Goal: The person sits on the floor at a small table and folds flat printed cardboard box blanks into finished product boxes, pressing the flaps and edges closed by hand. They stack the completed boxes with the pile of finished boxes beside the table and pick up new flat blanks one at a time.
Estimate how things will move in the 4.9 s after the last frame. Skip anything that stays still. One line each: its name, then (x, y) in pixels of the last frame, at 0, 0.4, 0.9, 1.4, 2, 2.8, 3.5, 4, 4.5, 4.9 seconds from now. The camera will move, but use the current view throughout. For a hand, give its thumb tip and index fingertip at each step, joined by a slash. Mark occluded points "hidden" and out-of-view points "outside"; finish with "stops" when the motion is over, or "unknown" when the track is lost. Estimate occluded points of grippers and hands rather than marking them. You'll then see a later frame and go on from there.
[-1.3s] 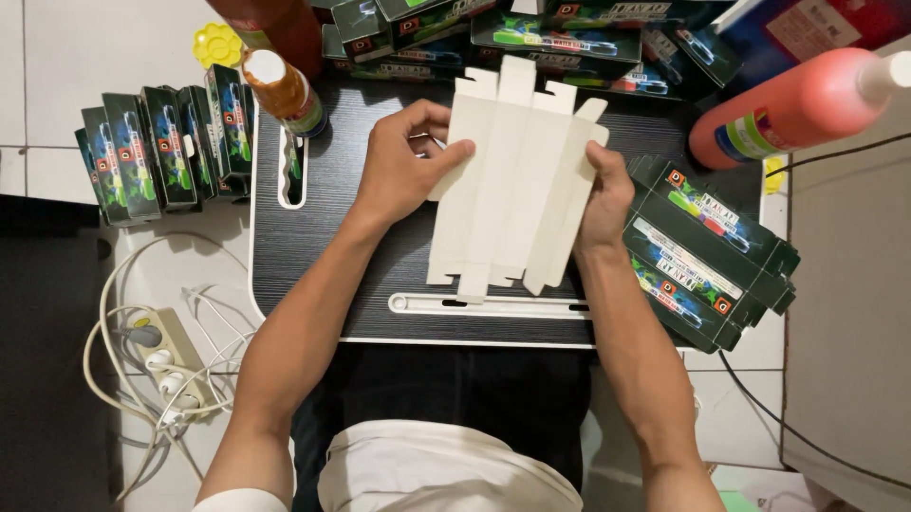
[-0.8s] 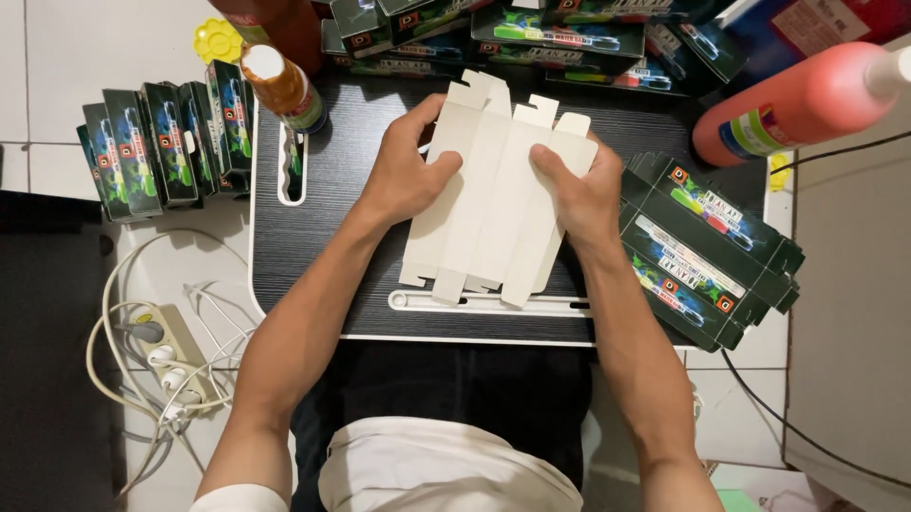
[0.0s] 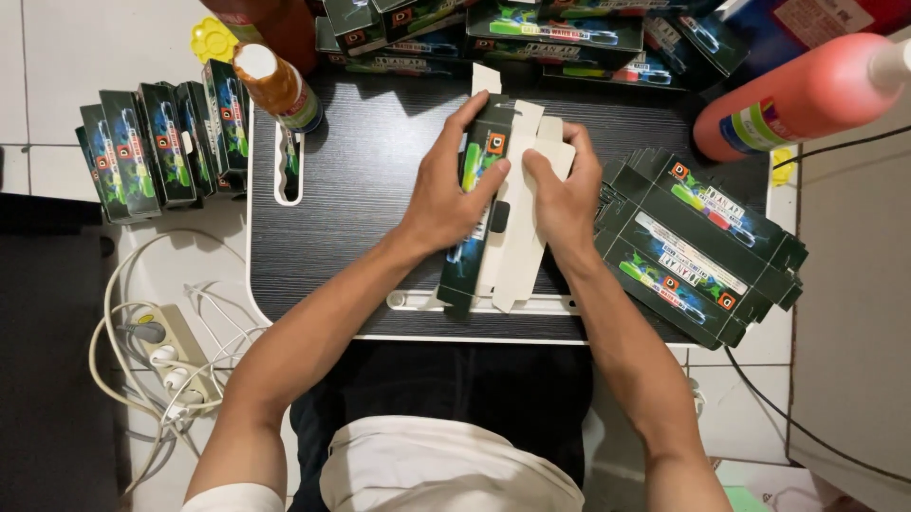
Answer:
dark green printed cardboard box blank: (501, 202) (497, 210) (502, 213) (495, 227) (514, 223) (514, 228) (522, 239) (493, 252) (457, 256) (435, 259)
left hand: (502, 169)/(485, 95) (497, 168)/(477, 101) (494, 159)/(492, 105) (504, 193)/(504, 132) (491, 235)/(516, 203) (487, 246)/(454, 192) (508, 199)/(510, 174) (478, 137)/(483, 137) (481, 145)/(491, 154) (479, 158)/(483, 178)
right hand: (533, 157)/(540, 135) (536, 148)/(529, 111) (535, 152)/(544, 127) (542, 152)/(552, 155) (561, 209)/(558, 224) (545, 223)/(519, 242) (566, 153)/(575, 137) (532, 144)/(532, 115) (510, 164)/(515, 157) (499, 187)/(504, 164)

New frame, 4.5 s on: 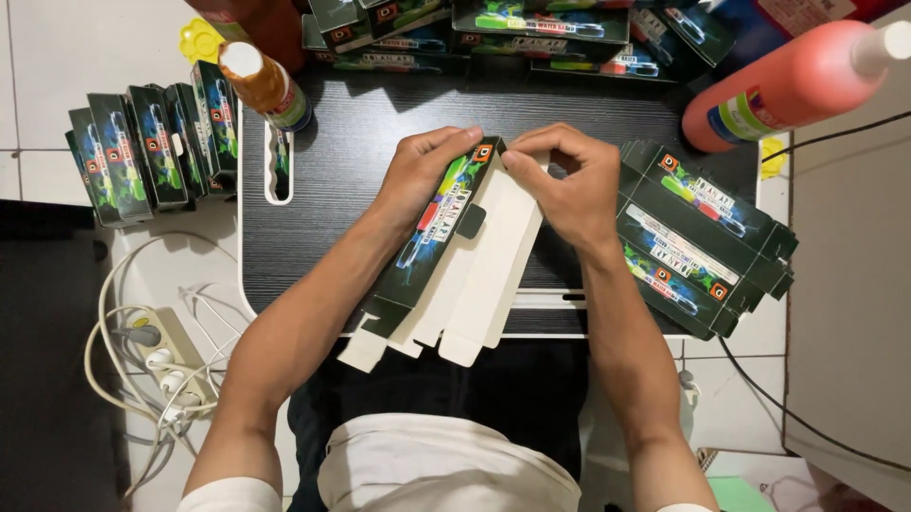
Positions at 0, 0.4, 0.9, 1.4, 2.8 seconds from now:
dark green printed cardboard box blank: (453, 249) (431, 253) (453, 256) (455, 253) (434, 133)
left hand: (475, 137)/(486, 146) (474, 151)/(478, 171) (481, 153)/(478, 168) (482, 150)/(472, 169) (417, 130)/(454, 124)
right hand: (505, 155)/(510, 149) (494, 179)/(499, 156) (490, 175)/(494, 160) (487, 176)/(494, 167) (506, 167)/(511, 118)

